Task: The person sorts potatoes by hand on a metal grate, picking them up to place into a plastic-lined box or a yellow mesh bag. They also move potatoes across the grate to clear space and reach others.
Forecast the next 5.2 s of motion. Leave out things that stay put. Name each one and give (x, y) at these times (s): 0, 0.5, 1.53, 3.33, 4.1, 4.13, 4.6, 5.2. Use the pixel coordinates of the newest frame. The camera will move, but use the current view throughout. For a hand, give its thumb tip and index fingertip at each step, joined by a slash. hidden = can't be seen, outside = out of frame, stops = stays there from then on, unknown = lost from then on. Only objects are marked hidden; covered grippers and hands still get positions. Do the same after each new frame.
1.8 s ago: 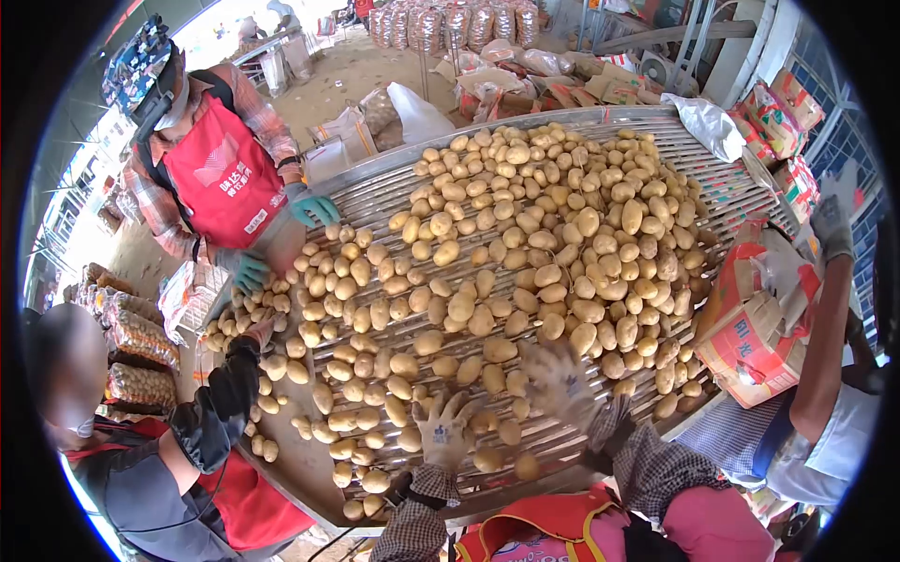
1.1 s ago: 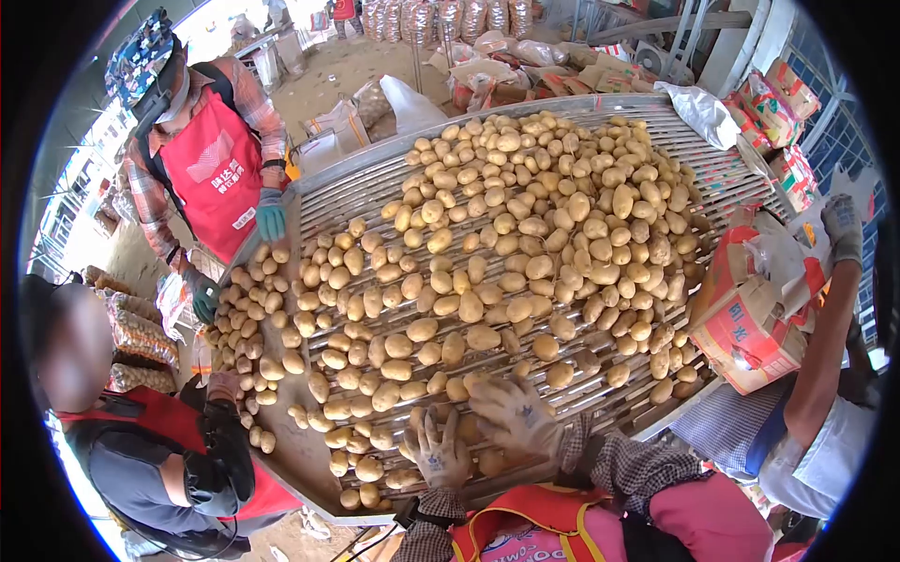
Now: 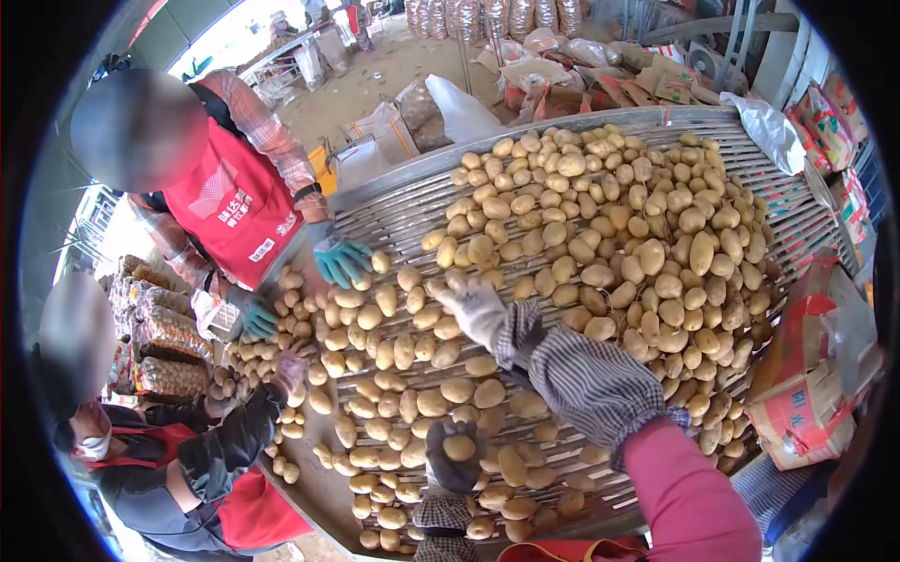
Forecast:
handful of potatoes: (458, 447) (447, 409) (462, 471) outside outside outside outside hidden
left hand: (436, 426)/(448, 423) (454, 393)/(457, 368) (421, 453)/(451, 435) (435, 556)/(441, 545) outside outside outside outside
right hand: (448, 317)/(439, 300) (453, 336)/(434, 315) (547, 276)/(538, 269) (505, 536)/(486, 510) outside outside outside (523, 509)/(520, 483)

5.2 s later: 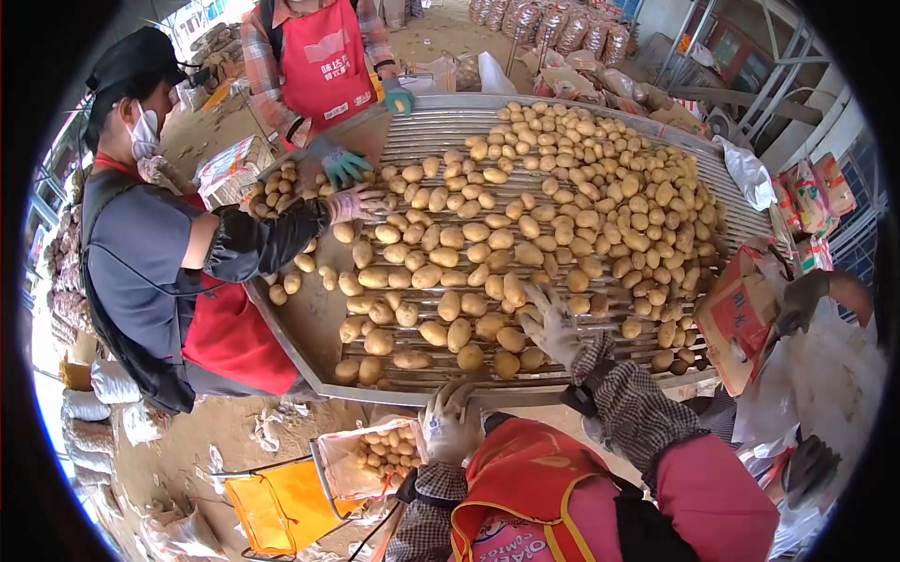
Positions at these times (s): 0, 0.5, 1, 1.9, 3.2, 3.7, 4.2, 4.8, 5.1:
left hand: (468, 404)/(464, 387) (502, 391)/(485, 357) (441, 362)/(421, 325) (439, 371)/(429, 343) (490, 367)/(469, 326) (416, 295)/(402, 267) (402, 293)/(385, 265) (456, 302)/(450, 286) (442, 298)/(438, 290)
right hand: (525, 322)/(525, 294) (552, 371)/(560, 322) (443, 365)/(428, 325) (579, 316)/(580, 286) (532, 381)/(517, 333) (410, 298)/(423, 242) (568, 253)/(581, 231) (476, 255)/(473, 228) (422, 249)/(417, 238)

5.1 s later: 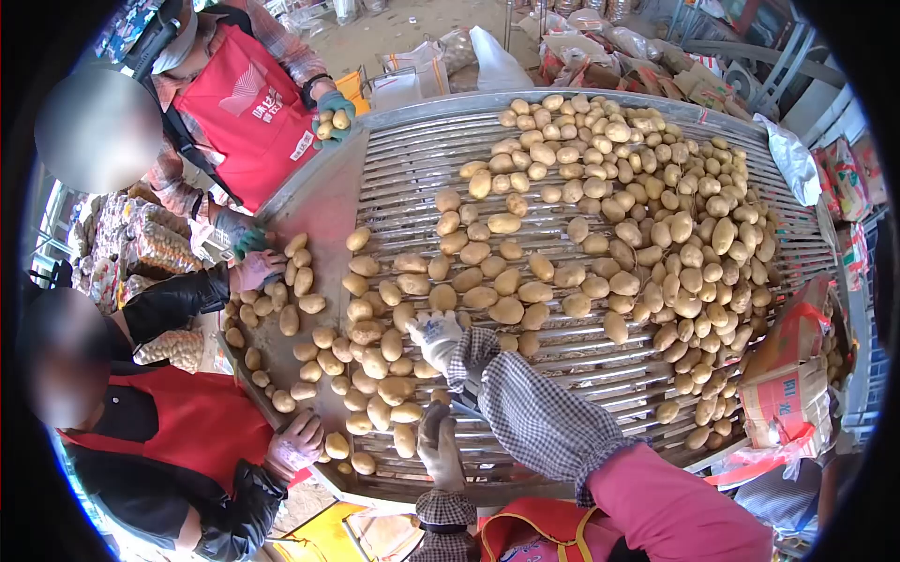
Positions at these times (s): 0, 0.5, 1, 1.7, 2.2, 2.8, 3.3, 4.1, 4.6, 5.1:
handful of potatoes: (439, 400) (464, 417) (471, 395) (460, 383) (475, 326) (467, 359) (461, 420) (454, 535) (404, 545) hidden
white paper sheet: hidden hidden hidden hidden hidden hidden (793, 349) (793, 349) (793, 349) (719, 341)
left hand: (447, 421)/(442, 405) (453, 385)/(464, 385) (459, 371)/(476, 360) (431, 356)/(463, 347) (442, 305)/(474, 293) (445, 344)/(480, 320) (441, 402)/(473, 389) (442, 531)/(460, 530) (387, 545)/(395, 533) (424, 506)/(421, 497)
right hand: (420, 343)/(412, 328) (483, 275)/(483, 256) (544, 325)/(558, 286) (508, 190)/(503, 177) (499, 267)/(492, 241) (478, 295)/(470, 272) (475, 347)/(470, 325) (399, 392)/(377, 359) (515, 503)/(500, 494) (532, 489)/(530, 470)

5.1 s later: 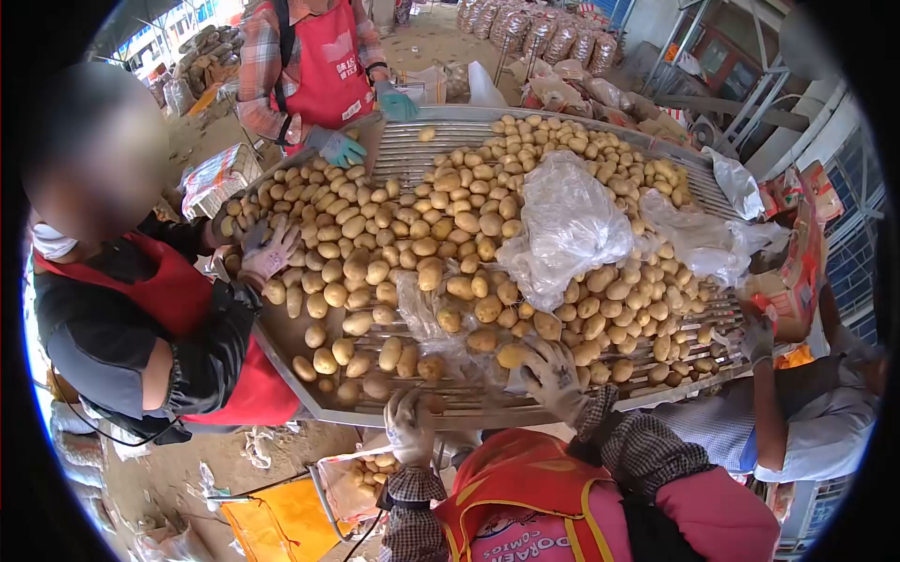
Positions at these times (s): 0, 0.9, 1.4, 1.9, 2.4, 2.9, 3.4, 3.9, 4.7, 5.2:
large brown potato: hidden hidden hidden hidden hidden hidden hidden hidden (412, 381) (430, 414)
large crumpled translucent plastic bag: (565, 232) (537, 123) (573, 158) (750, 302) stops
small dirty clear plastic sheet: (439, 323) (575, 234) (610, 200) (634, 412) hidden hidden hidden hidden hidden hidden
white paper sheet: (649, 213) (533, 206) (585, 223) (644, 463) hidden hidden hidden hidden hidden hidden
left hand: (418, 405)/(416, 393) (429, 386)/(422, 378) (430, 385)/(422, 380) (433, 390)/(424, 383) (432, 393)/(426, 390) (424, 384)/(418, 381) (421, 384)/(414, 377) (481, 327)/(465, 292) (428, 385)/(417, 371) (415, 394)/(425, 391)
right hand: (524, 377)/(522, 352) (561, 133)/(557, 132) (622, 170)/(602, 138) (653, 399)/(647, 396) (626, 454)/(626, 436) (488, 265)/(488, 228) (454, 226)/(452, 201) (481, 320)/(480, 303) (411, 312)/(411, 289) (452, 363)/(444, 348)

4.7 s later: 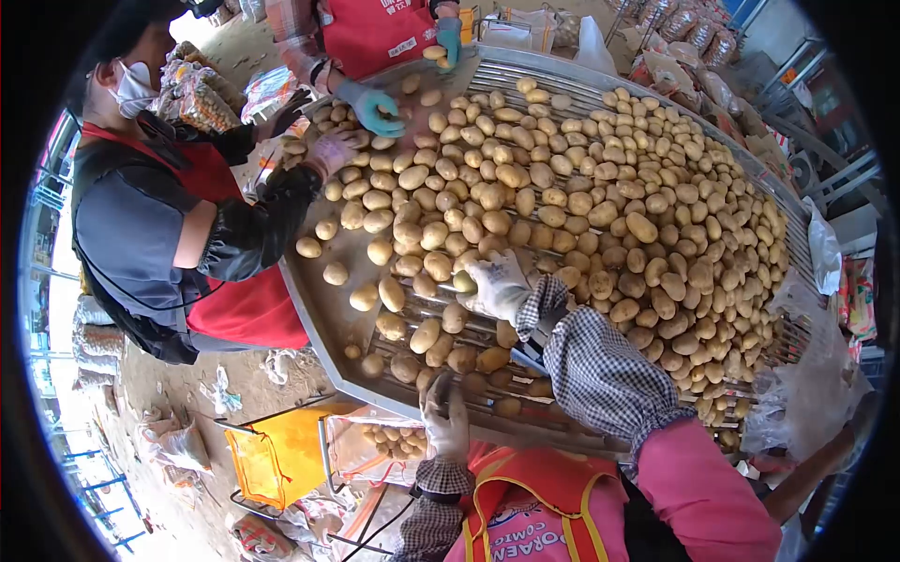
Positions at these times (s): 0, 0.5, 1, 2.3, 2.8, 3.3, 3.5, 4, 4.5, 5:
large brown potato: (443, 382) (451, 425) (467, 442) (264, 491) hidden hidden hidden hidden hidden hidden
left hand: (458, 391)/(451, 373) (441, 400)/(454, 398) (461, 416)/(480, 391) (251, 502)/(260, 484) (449, 426)/(449, 407) (551, 421)/(560, 385) (485, 368)/(475, 337) (431, 361)/(415, 337) (415, 368)/(396, 349) (417, 360)/(407, 339)
right hand: (463, 302)/(469, 273) (491, 373)/(488, 353) (484, 408)/(480, 385) (461, 436)/(436, 409) (522, 445)/(521, 414) (559, 419)/(562, 380) (493, 361)/(482, 325) (459, 237)/(469, 197) (394, 338)/(385, 308) (525, 317)/(528, 289)

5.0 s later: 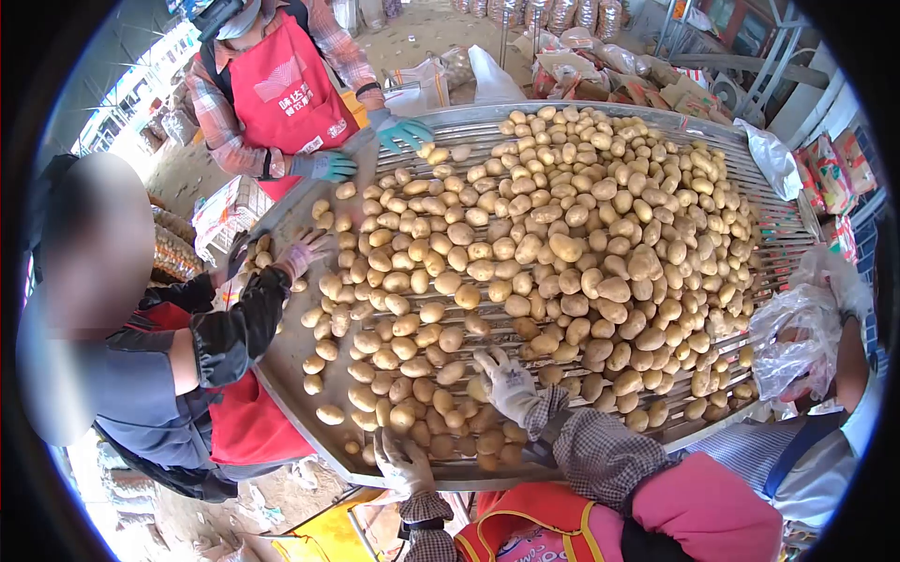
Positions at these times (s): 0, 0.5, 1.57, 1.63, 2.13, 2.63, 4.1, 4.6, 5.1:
handful of potatoes: hidden (462, 416) (422, 407) (429, 408) (448, 410) (434, 403) (429, 398) (471, 466) (415, 549)
left hand: (403, 440)/(388, 426) (443, 392)/(454, 384) (455, 399)/(432, 375) (453, 399)/(433, 373) (451, 399)/(446, 371) (445, 408)/(444, 382) (442, 384)/(438, 370) (449, 460)/(462, 448) (404, 546)/(407, 531)
right hand: (485, 372)/(480, 347) (472, 366)/(462, 343) (434, 375)/(423, 352) (450, 347)/(445, 321) (445, 360)/(431, 343) (439, 328)/(429, 302) (377, 348)/(372, 328) (480, 438)/(467, 432) (404, 540)/(387, 536)

